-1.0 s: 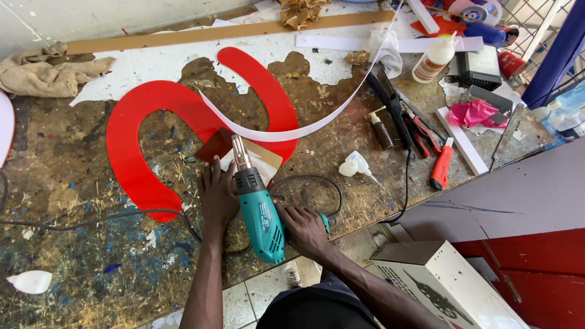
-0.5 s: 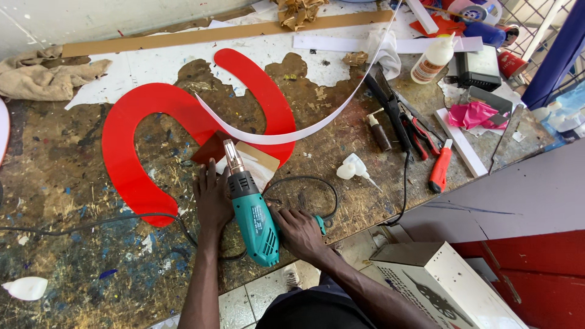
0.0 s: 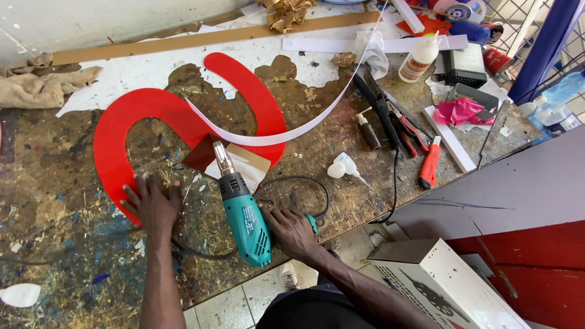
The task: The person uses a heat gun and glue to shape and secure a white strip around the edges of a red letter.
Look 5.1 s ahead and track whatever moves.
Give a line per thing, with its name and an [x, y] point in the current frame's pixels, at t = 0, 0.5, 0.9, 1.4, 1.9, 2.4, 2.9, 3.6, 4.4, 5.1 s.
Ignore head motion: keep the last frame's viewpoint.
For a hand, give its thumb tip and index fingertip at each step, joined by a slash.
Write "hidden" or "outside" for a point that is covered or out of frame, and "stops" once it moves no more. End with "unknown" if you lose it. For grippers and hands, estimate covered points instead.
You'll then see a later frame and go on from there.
teal heat gun: [243, 218] [273, 216] [275, 219] [288, 209] [285, 217] [278, 204] [274, 201] [254, 201] [252, 204] [251, 206]
red letter S with white strip attached: [181, 119] [174, 142] [174, 150] stops
brown and white rectangular piece: [229, 162] [229, 162] [229, 162] [241, 155] [250, 157] [250, 159] [243, 155] [241, 158] [238, 159] [226, 156]
left hand: [178, 182]/[155, 173] [192, 204]/[159, 202] [240, 220]/[209, 204] [252, 175]/[234, 155] [245, 190]/[232, 164] [244, 182]/[233, 162] [243, 181]/[231, 160] [229, 180]/[217, 170] [223, 182]/[212, 172] [215, 175]/[201, 168]
right hand: [276, 233]/[265, 214] [302, 226]/[289, 213] [300, 224]/[288, 206] [307, 222]/[301, 195] [309, 214]/[296, 198] [302, 212]/[288, 189] [307, 213]/[286, 190] [287, 212]/[267, 190] [287, 215]/[265, 189] [286, 217]/[264, 191]

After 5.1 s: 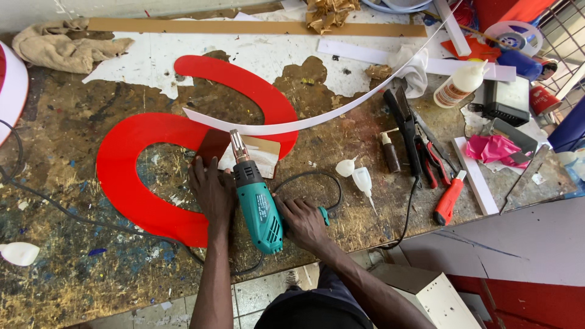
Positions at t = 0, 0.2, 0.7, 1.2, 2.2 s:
teal heat gun: [258, 207] [259, 204] [259, 206] [259, 212] [273, 212]
left hand: [227, 170]/[214, 159] [232, 171]/[221, 157] [228, 169]/[213, 160] [239, 182]/[227, 176] [232, 182]/[231, 171]
right hand: [291, 225]/[274, 196] [291, 223]/[274, 195] [293, 220]/[274, 197] [293, 222]/[274, 198] [269, 221]/[272, 204]

